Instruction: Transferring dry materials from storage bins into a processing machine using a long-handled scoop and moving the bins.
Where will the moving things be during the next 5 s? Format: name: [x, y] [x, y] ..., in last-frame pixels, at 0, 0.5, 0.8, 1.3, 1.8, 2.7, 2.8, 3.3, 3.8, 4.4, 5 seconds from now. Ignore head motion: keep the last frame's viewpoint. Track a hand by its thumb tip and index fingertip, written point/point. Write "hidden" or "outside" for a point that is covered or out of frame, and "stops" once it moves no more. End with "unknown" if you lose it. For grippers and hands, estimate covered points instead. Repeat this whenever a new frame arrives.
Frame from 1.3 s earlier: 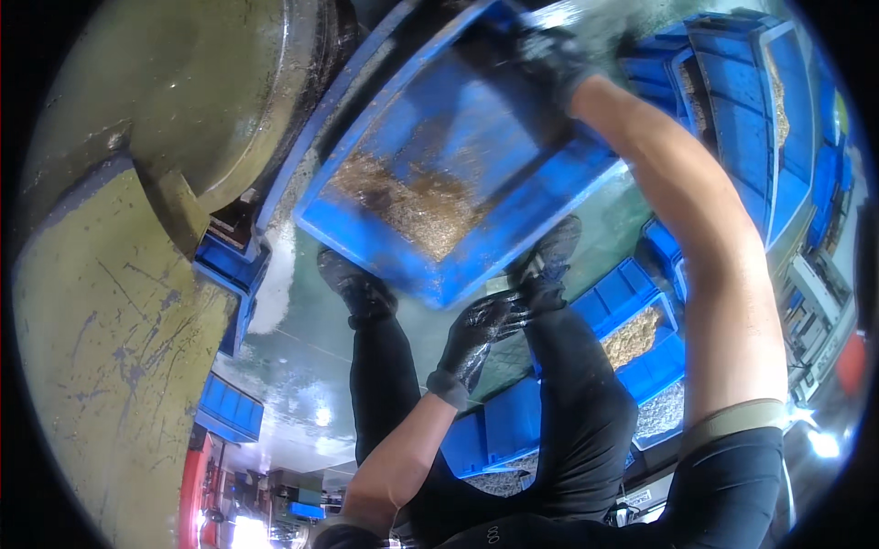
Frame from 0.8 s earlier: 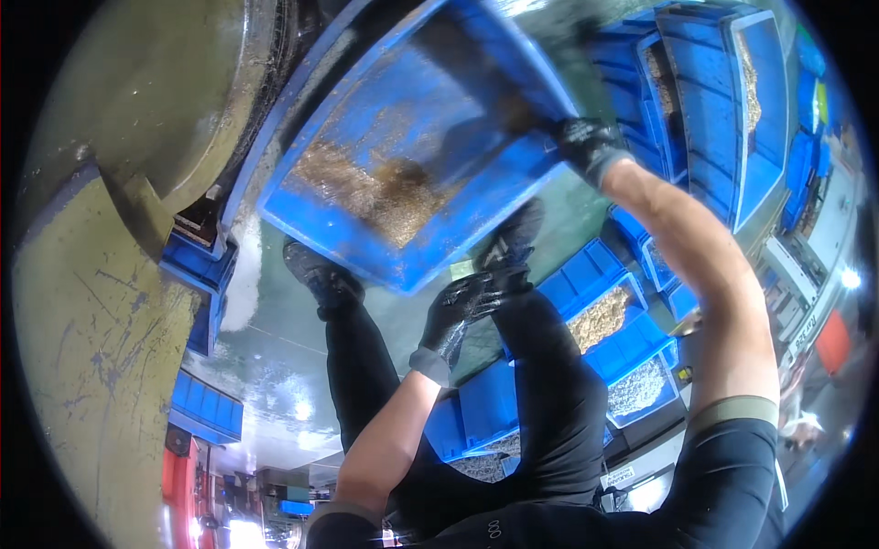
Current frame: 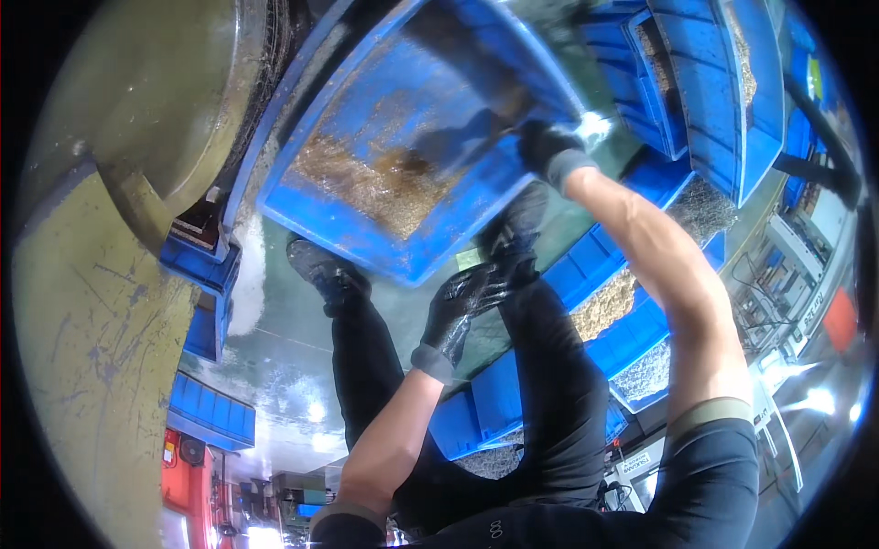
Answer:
small dark hand scraper: [512, 110] [517, 108] [518, 116] [448, 26] [411, 124] outside [343, 139] [321, 165] [392, 50] outside [463, 33]
left hand: [485, 274]/[496, 269] [493, 280]/[505, 275] [492, 275]/[502, 271] [474, 277]/[486, 271] [461, 275]/[474, 269] [480, 268]/[493, 260] [482, 266]/[495, 259] [483, 279]/[480, 266] [471, 267]/[484, 259] [483, 264]/[495, 257] [487, 263]/[498, 258]
right hand: [527, 134]/[526, 129] [517, 149]/[524, 141] [508, 154]/[510, 141] [454, 41]/[465, 33] [410, 122]/[417, 116] [420, 18]/[421, 8] [377, 132]/[383, 107] [368, 217]/[345, 188] [440, 57]/[384, 34] [495, 16]/outside [477, 46]/[476, 33]

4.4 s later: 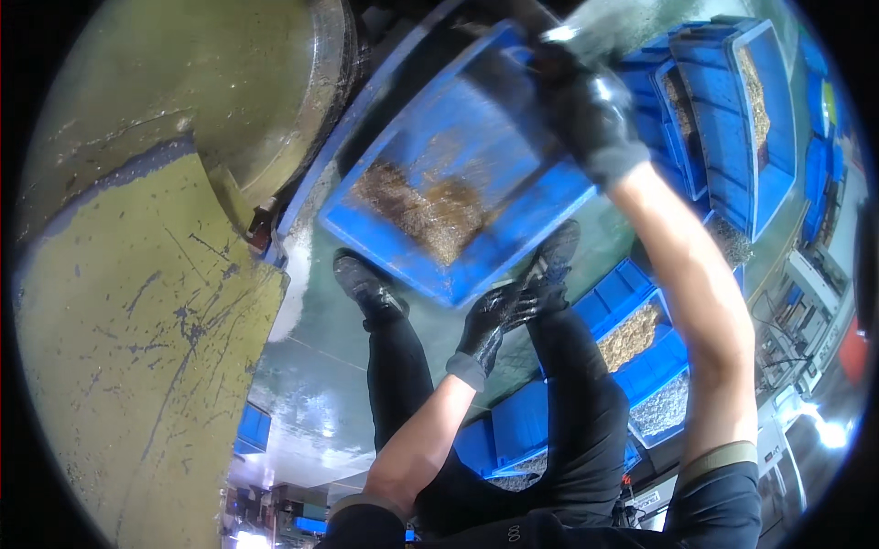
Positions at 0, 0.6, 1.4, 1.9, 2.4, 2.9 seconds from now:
small dark hand scraper: [525, 58] [505, 84] [500, 71] [495, 71] [496, 68] [504, 70]
right hand: [536, 74]/[528, 56] [517, 96]/[516, 83] [517, 69]/[507, 63] [515, 59]/[510, 54] [525, 82]/[522, 63] [521, 78]/[517, 67]

